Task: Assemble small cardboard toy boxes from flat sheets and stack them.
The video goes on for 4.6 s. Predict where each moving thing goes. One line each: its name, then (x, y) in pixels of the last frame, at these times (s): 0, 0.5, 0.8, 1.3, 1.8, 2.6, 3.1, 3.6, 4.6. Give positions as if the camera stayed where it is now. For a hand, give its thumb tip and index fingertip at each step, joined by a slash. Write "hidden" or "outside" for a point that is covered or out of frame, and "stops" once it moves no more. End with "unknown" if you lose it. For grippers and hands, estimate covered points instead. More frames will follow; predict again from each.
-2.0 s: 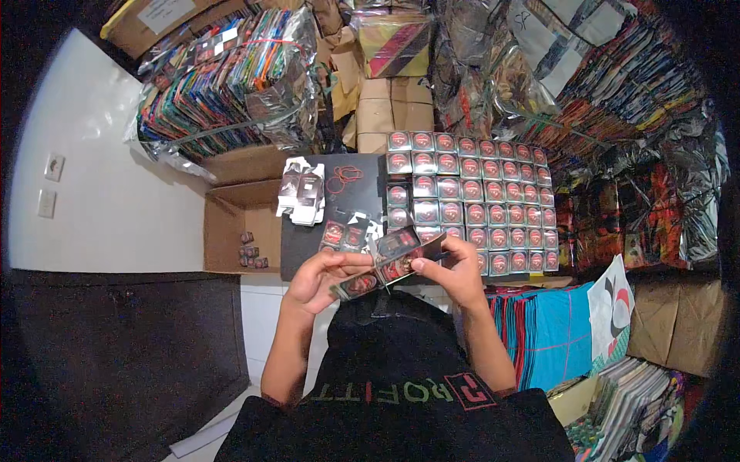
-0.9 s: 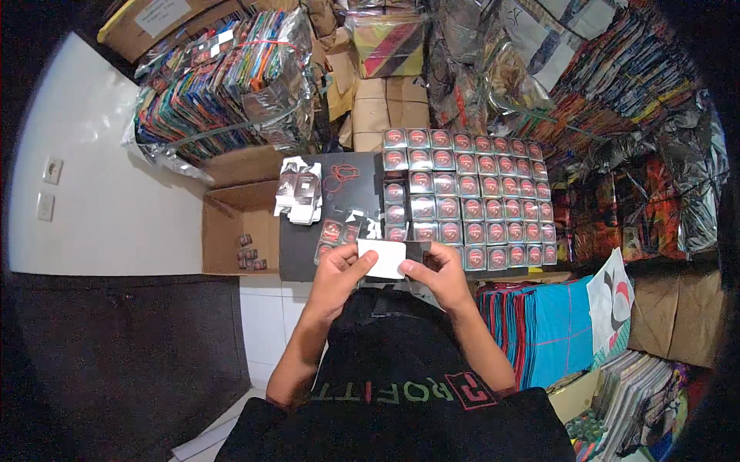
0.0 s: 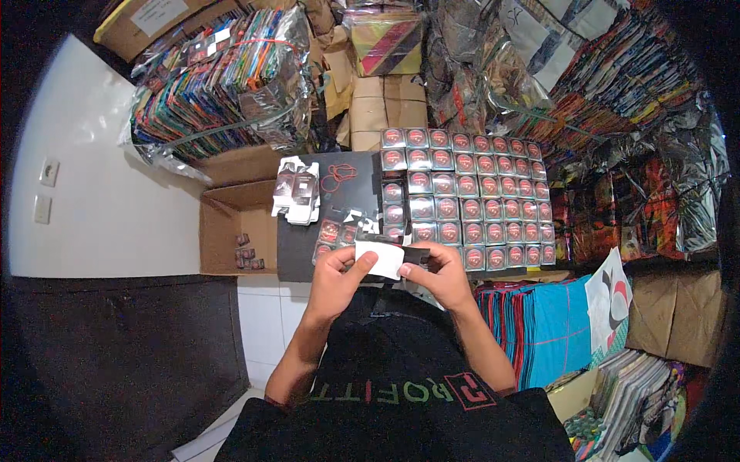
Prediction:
small black and red cardboard toy box: (385, 256) (387, 252) (386, 250) (381, 249) (370, 250) (373, 253) stops
left hand: (373, 255)/(380, 253) (382, 260)/(385, 258) (379, 257)/(383, 256) (371, 292)/(377, 238) (369, 260)/(367, 239) (355, 277)/(368, 238) (362, 271)/(371, 240) (353, 266)/(367, 238) (346, 266)/(370, 243)
right hand: (401, 271)/(400, 258) (397, 267)/(400, 258) (398, 262)/(403, 258) (412, 248)/(414, 234) (408, 246)/(422, 218) (399, 255)/(410, 244) (395, 258)/(408, 246) (393, 266)/(398, 245) (395, 269)/(397, 239)

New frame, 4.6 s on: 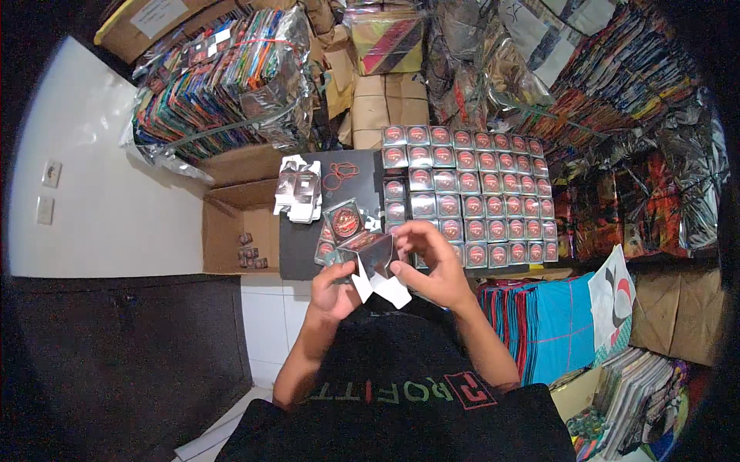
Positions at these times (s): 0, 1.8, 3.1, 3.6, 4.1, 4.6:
small black and red cardboard toy box: (370, 254) (359, 243) (360, 240) (361, 248) (362, 253) (363, 255)
left hand: (346, 263)/(371, 240) (354, 267)/(353, 223) (342, 254)/(360, 223) stops
right hand: (395, 265)/(397, 236) (392, 259)/(402, 241) (394, 275)/(401, 232) (396, 280)/(392, 255) (393, 277)/(399, 256) (393, 280)/(395, 261)

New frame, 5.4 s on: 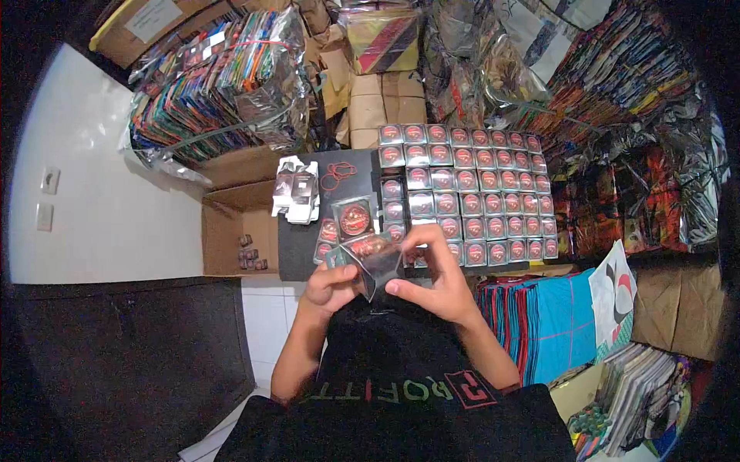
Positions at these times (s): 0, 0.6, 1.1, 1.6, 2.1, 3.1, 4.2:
small black and red cardboard toy box: (371, 260) (379, 250) (397, 255) (401, 226) (405, 224) (384, 231) (378, 250)
left hand: (352, 269)/(372, 236) (364, 261)/(378, 239) (384, 266)/(367, 217) (374, 228)/(371, 193) (377, 232)/(382, 204) (393, 257)/(371, 213) (384, 274)/(385, 228)
right hand: (392, 289)/(399, 243) (393, 278)/(396, 227) (408, 266)/(398, 226) (404, 244)/(410, 203) (411, 241)/(423, 201) (386, 263)/(393, 219) (391, 259)/(396, 229)

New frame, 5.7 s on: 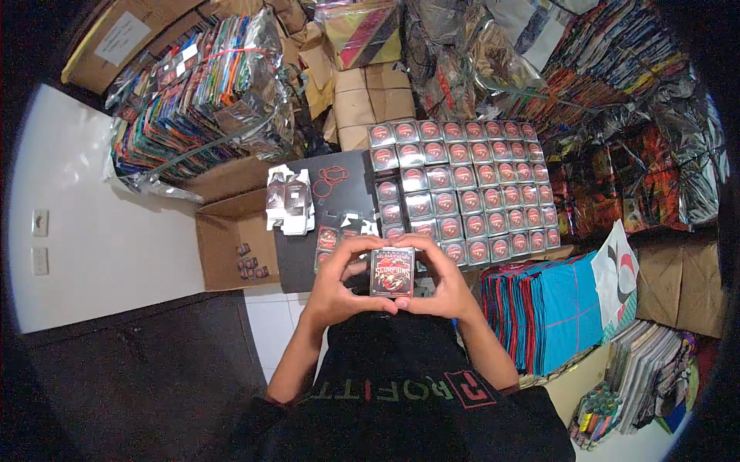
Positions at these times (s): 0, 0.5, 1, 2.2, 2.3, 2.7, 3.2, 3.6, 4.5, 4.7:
small black and red cardboard toy box: (392, 273) (392, 275) (386, 261) (384, 188) stops
left hand: (394, 309)/(379, 244) (395, 314)/(380, 248) (380, 276)/(369, 227) (382, 207)/(370, 177) (383, 206)/(371, 177) (384, 205)/(371, 175) (379, 208)/(367, 186) (329, 247)/(324, 234) (330, 253)/(325, 248) (330, 252)/(326, 248)
right hand: (398, 304)/(398, 245) (400, 304)/(398, 250) (396, 300)/(400, 234) (409, 209)/(404, 188) (409, 210)/(403, 189) (407, 212)/(402, 191) (408, 212)/(403, 192) (369, 245)/(365, 233) (353, 263)/(362, 264) (352, 264)/(360, 264)

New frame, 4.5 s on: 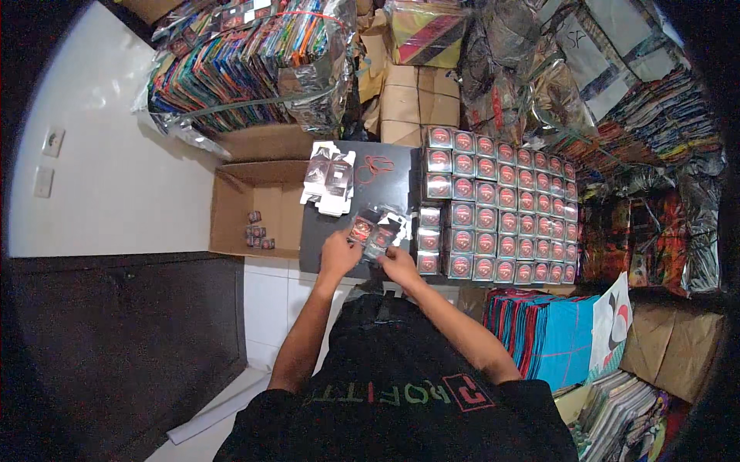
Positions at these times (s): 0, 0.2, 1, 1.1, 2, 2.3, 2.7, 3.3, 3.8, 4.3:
small black and red cardboard toy box: (371, 234) (370, 236) (367, 237) (364, 237) (382, 226) (393, 222) (400, 223) (416, 220) (427, 247) (421, 251)
left hand: (357, 242)/(352, 235) (358, 241)/(353, 236) (357, 247)/(344, 239) (360, 244)/(337, 226) (358, 213)/(391, 203) (369, 215)/(401, 197) (371, 221)/(411, 200) (414, 222)/(412, 207) (423, 247)/(419, 236) (436, 283)/(425, 225)
right hand: (377, 257)/(385, 259) (376, 257)/(383, 259) (381, 249)/(387, 248) (381, 248)/(386, 248) (396, 288)/(393, 251) (403, 290)/(407, 245) (411, 292)/(413, 245) (438, 266)/(446, 234) (452, 246)/(448, 248) (449, 254)/(445, 238)

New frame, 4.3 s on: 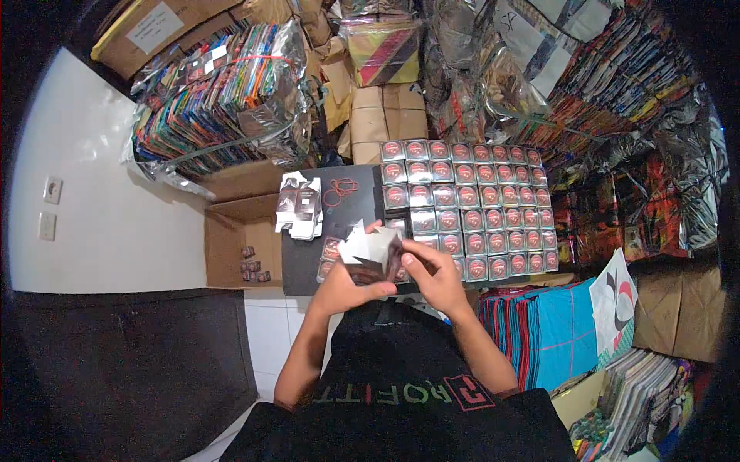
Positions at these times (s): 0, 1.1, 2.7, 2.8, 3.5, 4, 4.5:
small black and red cardboard toy box: (372, 258) (388, 280) (388, 289) (390, 290) (402, 262) (395, 283) (378, 266)
left hand: (393, 287)/(378, 234) (390, 312)/(393, 242) (400, 326)/(382, 262) (400, 327)/(384, 262) (339, 260)/(338, 239) (381, 284)/(376, 255) (364, 266)/(359, 245)
right hand: (404, 258)/(401, 243) (406, 267)/(403, 261) (411, 295)/(404, 280) (409, 293)/(402, 276) (423, 268)/(417, 242) (412, 284)/(409, 264) (411, 277)/(408, 258)

